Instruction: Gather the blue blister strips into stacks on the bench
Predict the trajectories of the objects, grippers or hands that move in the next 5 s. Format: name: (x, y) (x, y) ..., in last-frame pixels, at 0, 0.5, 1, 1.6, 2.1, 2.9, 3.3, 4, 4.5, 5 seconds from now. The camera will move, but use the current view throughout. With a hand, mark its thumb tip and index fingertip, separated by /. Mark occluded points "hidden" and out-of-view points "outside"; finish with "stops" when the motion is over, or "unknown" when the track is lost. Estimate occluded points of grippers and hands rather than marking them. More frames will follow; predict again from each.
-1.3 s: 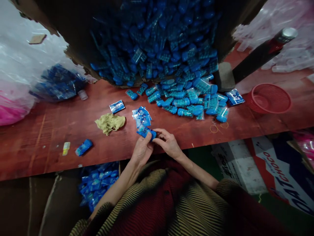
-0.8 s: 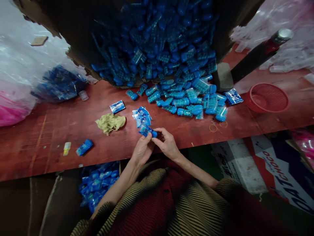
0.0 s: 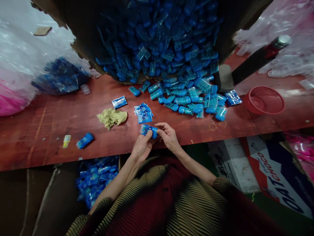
blue blister pack in printed sleeve: (149, 131) (147, 132) (146, 131) (138, 134) (118, 134) (86, 135) stops
blue blister pack in printed sleeve: (85, 141) (85, 141) (85, 141) (85, 141) (77, 141) stops
left hand: (153, 130)/(154, 130) (153, 132)/(154, 130) (149, 131)/(151, 130) (140, 134)/(140, 135) (94, 130)/(82, 124) (117, 113)/(114, 107) (139, 124)/(135, 121) (139, 125)/(136, 125) (141, 124)/(138, 124) (123, 121)/(116, 115)
right hand: (156, 130)/(155, 126) (154, 133)/(154, 126) (151, 138)/(150, 128) (144, 139)/(144, 141) (122, 129)/(120, 113) (148, 119)/(148, 119) (147, 121)/(146, 119) (146, 122)/(146, 121) (146, 126)/(148, 125) (135, 127)/(135, 114)

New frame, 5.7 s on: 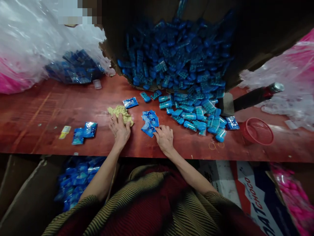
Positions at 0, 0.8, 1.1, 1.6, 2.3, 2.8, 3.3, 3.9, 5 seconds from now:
blue blister strip: (178, 119) (178, 119) (178, 119) (178, 119) (178, 119) (178, 119) (173, 120) (168, 134) (163, 136)
left hand: (129, 122)/(121, 115) (139, 132)/(138, 128) (141, 133)/(139, 127) (146, 129)/(144, 125) (152, 131)/(151, 132) (156, 131)/(154, 132) (149, 132)/(149, 135) stops
right hand: (155, 132)/(155, 129) (151, 132)/(151, 128) (152, 129)/(151, 127) (154, 127)/(152, 125) (154, 129)/(155, 134) (159, 128)/(158, 136) (172, 123)/(172, 120) (166, 137)/(166, 131) (166, 142)/(162, 138)

